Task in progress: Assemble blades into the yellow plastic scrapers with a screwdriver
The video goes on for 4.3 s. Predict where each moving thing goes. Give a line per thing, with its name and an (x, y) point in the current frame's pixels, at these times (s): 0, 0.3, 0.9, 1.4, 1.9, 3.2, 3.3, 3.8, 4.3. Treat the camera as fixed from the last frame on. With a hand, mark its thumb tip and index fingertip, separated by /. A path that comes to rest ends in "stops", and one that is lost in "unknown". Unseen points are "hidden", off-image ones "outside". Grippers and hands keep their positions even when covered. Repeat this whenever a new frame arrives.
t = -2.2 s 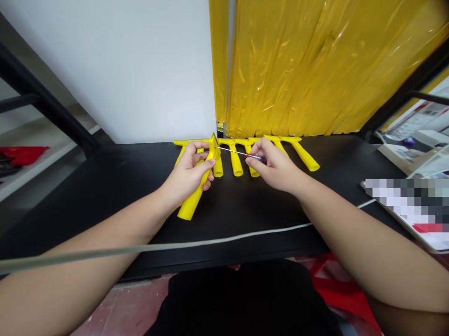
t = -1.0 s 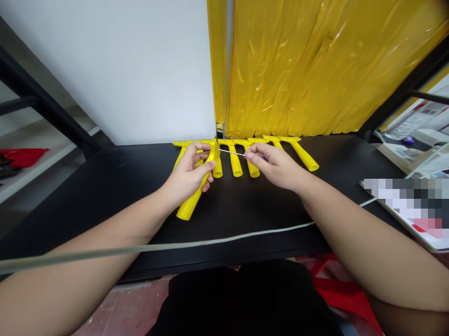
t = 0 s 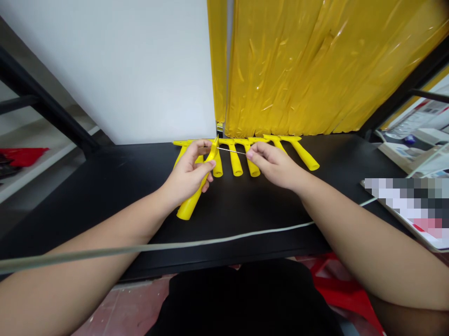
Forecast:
yellow plastic scraper: (200, 182) (200, 182) (198, 171) (201, 178) (200, 176) (155, 160) (156, 160) (157, 159) (161, 159)
small purple-handled screwdriver: (246, 155) (246, 155) (245, 158) (245, 161) (244, 162) (284, 133) (285, 133) (304, 141) (318, 146)
left hand: (218, 164)/(212, 147) (217, 164)/(210, 145) (214, 165)/(208, 140) (217, 168)/(218, 147) (216, 169)/(218, 147) (161, 151)/(154, 145) (162, 150)/(157, 146) (164, 152)/(166, 149) (181, 154)/(170, 147)
right hand: (246, 155)/(251, 162) (245, 155)/(253, 164) (242, 152)/(256, 168) (241, 161)/(244, 172) (237, 162)/(241, 173) (278, 137)/(275, 140) (278, 136)/(276, 140) unknown

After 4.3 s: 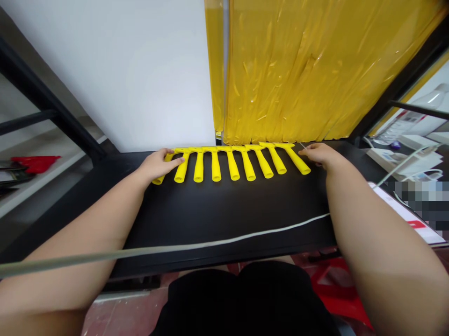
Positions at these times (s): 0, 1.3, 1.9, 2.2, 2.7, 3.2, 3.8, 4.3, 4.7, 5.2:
small purple-handled screwdriver: (311, 152) (284, 151) (285, 152) (285, 151) (288, 145) (300, 148) (298, 148) (298, 148) (298, 148) (304, 152)
left hand: (183, 160)/(173, 154) (183, 159)/(174, 154) (183, 158)/(173, 154) (183, 158)/(173, 154) (183, 159)/(173, 153) (183, 159)/(174, 152) (183, 160)/(174, 153) (183, 159)/(174, 153) (183, 160)/(174, 153) (173, 153)/(169, 152)
right hand: (297, 153)/(301, 155) (275, 158)/(279, 157) (276, 159)/(281, 158) (276, 157)/(281, 156) (281, 149)/(284, 148) (291, 158)/(294, 154) (289, 158)/(292, 154) (288, 158)/(292, 154) (288, 156)/(292, 153) (304, 158)/(300, 154)

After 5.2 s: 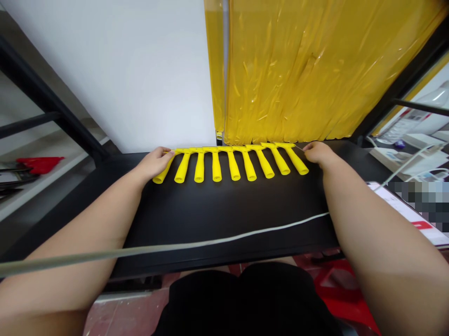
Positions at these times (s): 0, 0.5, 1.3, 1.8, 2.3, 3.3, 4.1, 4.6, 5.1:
small purple-handled screwdriver: (306, 151) (308, 154) (310, 156) (311, 159) (311, 159) (311, 159) (311, 159) hidden hidden
yellow plastic scraper: (295, 159) (295, 159) (295, 159) (295, 159) (295, 159) (290, 143) (208, 169) (221, 195) (223, 202)
right hand: (305, 158)/(301, 154) (307, 161)/(301, 156) (300, 149)/(302, 148) (309, 141)/(310, 143) (304, 142)/(299, 145) (284, 141)/(291, 133) (242, 173)/(248, 172) unknown

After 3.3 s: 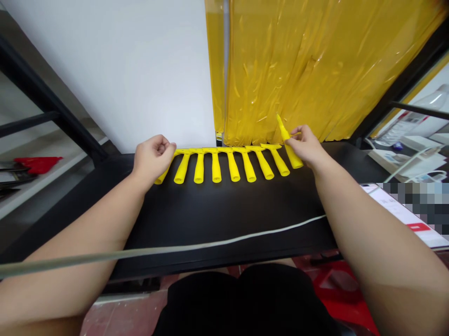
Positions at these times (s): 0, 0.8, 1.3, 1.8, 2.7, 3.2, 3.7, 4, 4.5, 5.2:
small purple-handled screwdriver: (310, 161) (310, 161) hidden hidden (238, 174) stops
yellow plastic scraper: (289, 145) (208, 171) (220, 196) (223, 204) stops
left hand: (173, 146)/(168, 153) (212, 159)/(218, 164) (230, 208)/(223, 198) (228, 213)/(223, 206) (230, 214)/(234, 200) (230, 217)/(234, 198) stops
right hand: (284, 142)/(290, 134) (241, 174)/(247, 173) unknown

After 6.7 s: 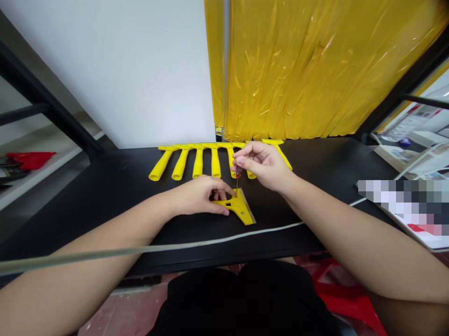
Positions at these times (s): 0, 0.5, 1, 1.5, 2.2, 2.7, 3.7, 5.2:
right hand: (234, 163)/(237, 160) (236, 162)/(239, 159) (238, 152)/(245, 159) (242, 141)/(235, 154) (237, 156)/(241, 163) (239, 155)/(241, 165) (242, 149)/(244, 165) (240, 146)/(244, 166)

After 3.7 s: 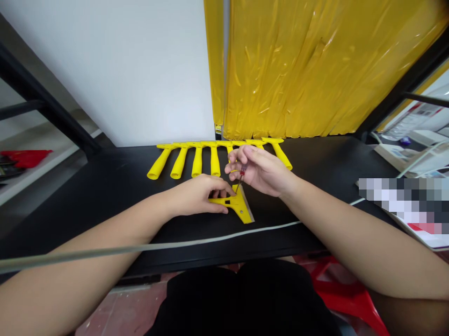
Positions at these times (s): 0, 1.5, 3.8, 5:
small purple-handled screwdriver: (241, 175) (242, 173) (244, 190) (249, 190)
right hand: (242, 147)/(244, 163) (239, 145)/(244, 164) (247, 191)/(251, 186) (243, 197)/(267, 172)

